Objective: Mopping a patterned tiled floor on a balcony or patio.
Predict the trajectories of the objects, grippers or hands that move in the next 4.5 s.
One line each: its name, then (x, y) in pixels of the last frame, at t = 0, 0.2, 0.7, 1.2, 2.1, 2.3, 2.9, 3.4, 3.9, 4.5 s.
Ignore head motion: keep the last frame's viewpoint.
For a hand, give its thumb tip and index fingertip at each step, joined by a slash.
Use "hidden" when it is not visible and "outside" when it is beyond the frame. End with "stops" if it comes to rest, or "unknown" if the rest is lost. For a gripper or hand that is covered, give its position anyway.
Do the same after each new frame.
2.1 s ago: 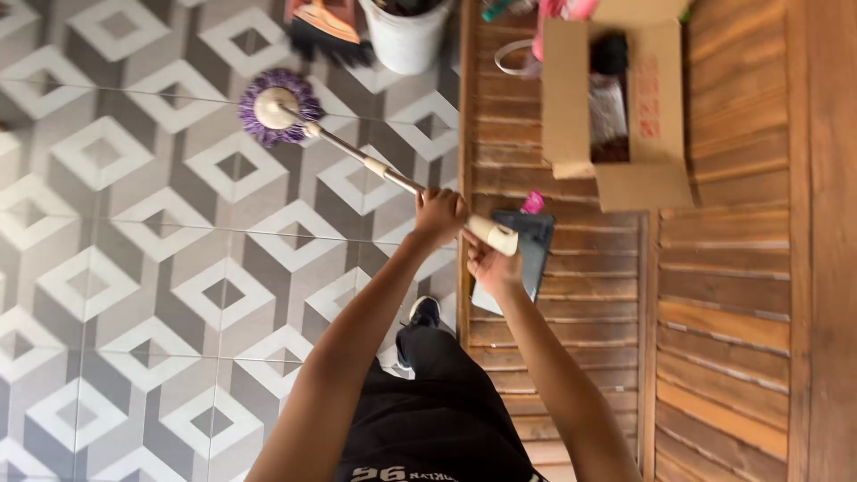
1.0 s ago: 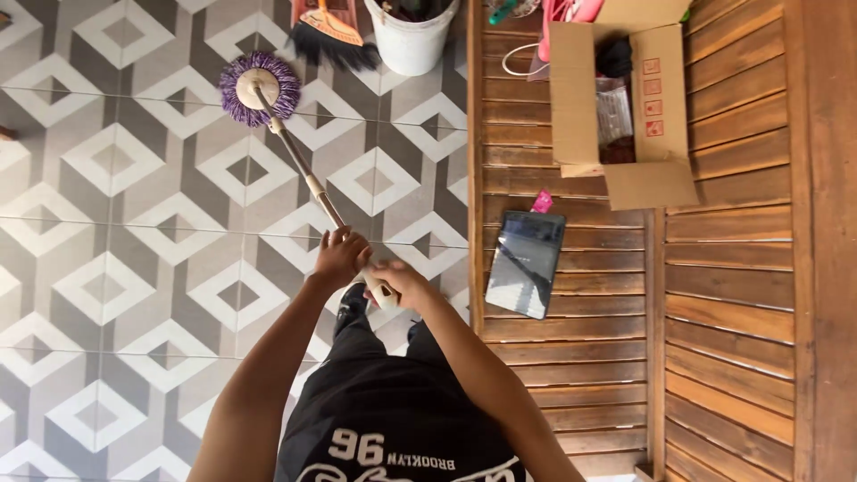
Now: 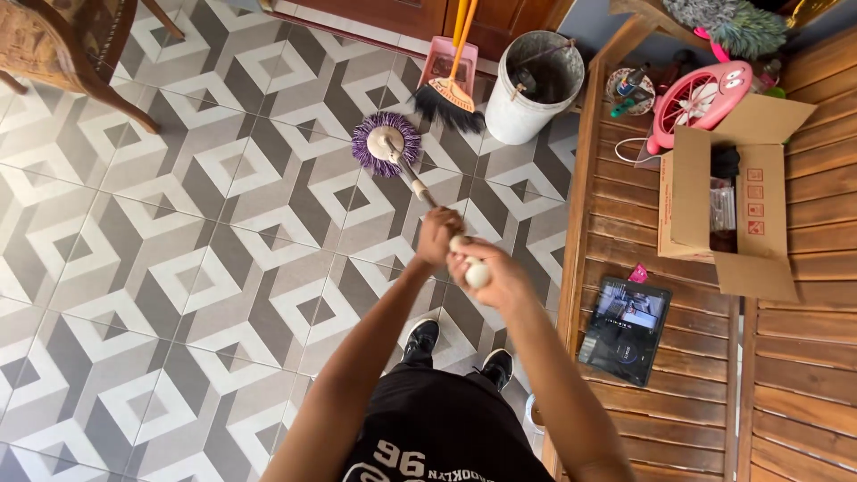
spin mop with purple head: (419, 189) (405, 201) (409, 192) (434, 218) (435, 348) (458, 374) (422, 355) (378, 287) (356, 237) (365, 172)
left hand: (462, 232)/(457, 229) (443, 265)/(442, 258) (438, 235)/(439, 233) (468, 269)/(470, 264) (461, 405)/(470, 386) (499, 416)/(505, 397) (469, 398)/(474, 390) (422, 356)/(422, 353) (390, 307)/(396, 301) (403, 250)/(407, 245)
right hand: (460, 243)/(454, 242) (435, 288)/(429, 285) (437, 254)/(437, 233) (478, 281)/(475, 271) (468, 441)/(460, 429) (527, 456)/(505, 444) (488, 443)/(485, 428) (424, 392)/(424, 377) (393, 330)/(400, 320) (389, 252)/(393, 244)

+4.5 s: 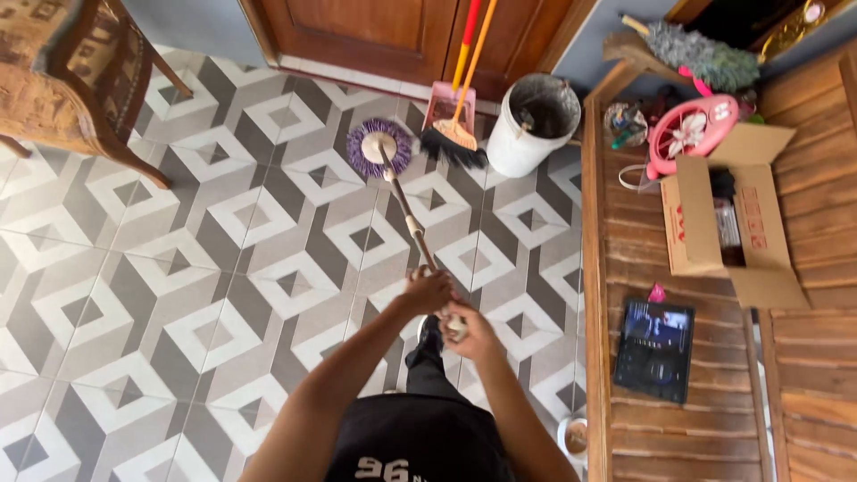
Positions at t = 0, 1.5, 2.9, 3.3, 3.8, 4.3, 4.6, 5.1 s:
spin mop with purple head: (412, 224) (327, 96) (323, 221) (356, 294) (399, 331) (406, 276) (399, 246) (401, 242)
left hand: (450, 294)/(452, 289) (366, 150)/(373, 156) (347, 288)/(361, 281) (383, 349)/(392, 356) (428, 415)/(448, 408) (399, 359)/(402, 357) (392, 302)/(382, 305) (397, 298)/(387, 301)
right hand: (448, 299)/(449, 291) (345, 129)/(347, 130) (326, 294)/(326, 297) (368, 372)/(362, 366) (441, 450)/(426, 429) (393, 368)/(385, 361) (351, 306)/(359, 294) (362, 302)/(381, 290)

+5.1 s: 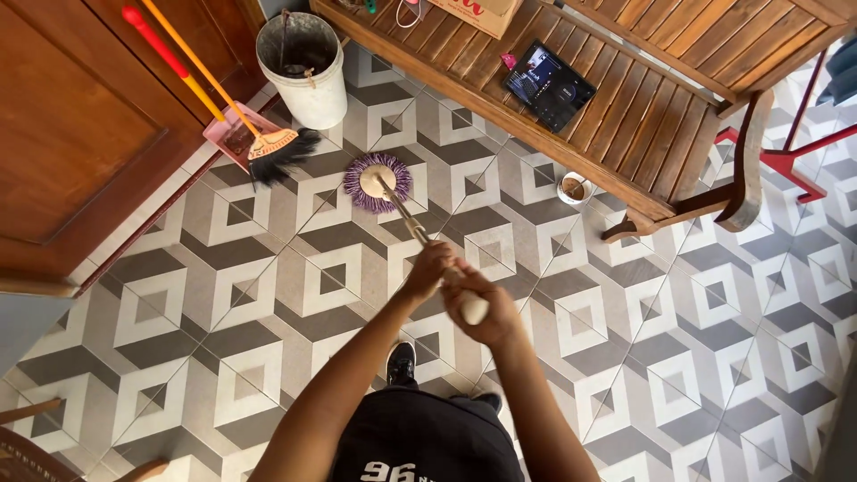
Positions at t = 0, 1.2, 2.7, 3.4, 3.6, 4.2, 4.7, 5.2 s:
spin mop with purple head: (412, 226) (585, 300) (555, 314) (562, 354) (571, 376) (593, 436) (603, 472) outside
left hand: (452, 258)/(449, 268) (637, 344)/(632, 336) (571, 351)/(564, 350) (576, 391)/(572, 383) (588, 429)/(592, 414) outside/(602, 463) outside outside
right hand: (462, 277)/(456, 258) (699, 373)/(684, 356) (590, 386)/(587, 365) (593, 430)/(587, 401) (609, 474)/(597, 468) outside outside outside

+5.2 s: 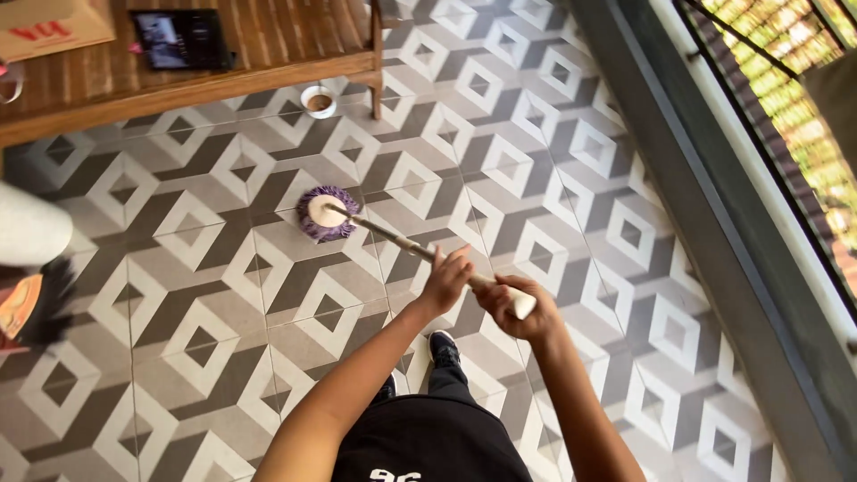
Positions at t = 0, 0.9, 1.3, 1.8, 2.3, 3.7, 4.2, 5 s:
spin mop with purple head: (404, 242) (506, 203) (496, 218) (392, 301) (337, 365) (240, 414) (162, 474) (56, 409)
left hand: (470, 267)/(470, 263) (540, 234)/(529, 244) (533, 257)/(527, 259) (439, 337)/(437, 334) (413, 357)/(409, 357) (317, 357)/(316, 357) (231, 429)/(241, 427) (154, 343)/(147, 341)
right hand: (498, 276)/(484, 284) (554, 250)/(540, 241) (535, 292)/(530, 276) (422, 383)/(428, 380) (432, 379)/(416, 370) (333, 393)/(323, 377) (267, 465)/(255, 442) (127, 347)/(127, 339)

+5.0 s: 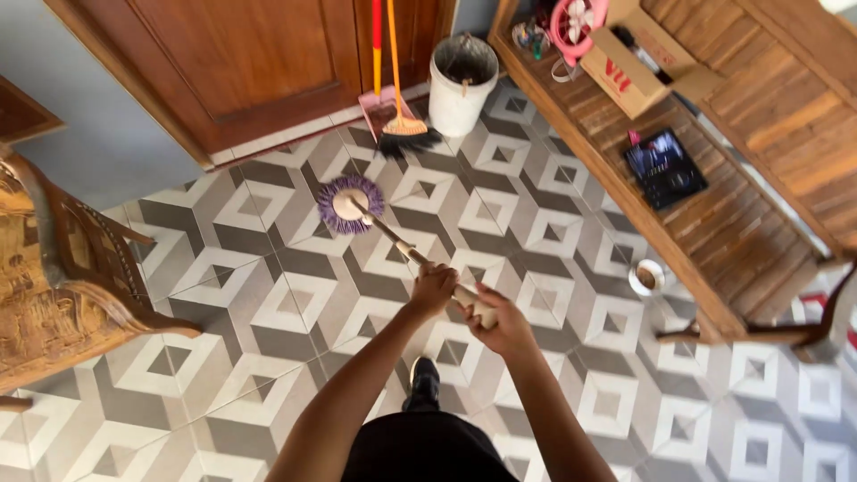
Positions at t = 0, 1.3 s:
spin mop with purple head: (403, 248) (345, 147)
left hand: (454, 285)/(452, 277) (395, 178)/(393, 189)
right hand: (471, 294)/(470, 284) (392, 177)/(387, 182)

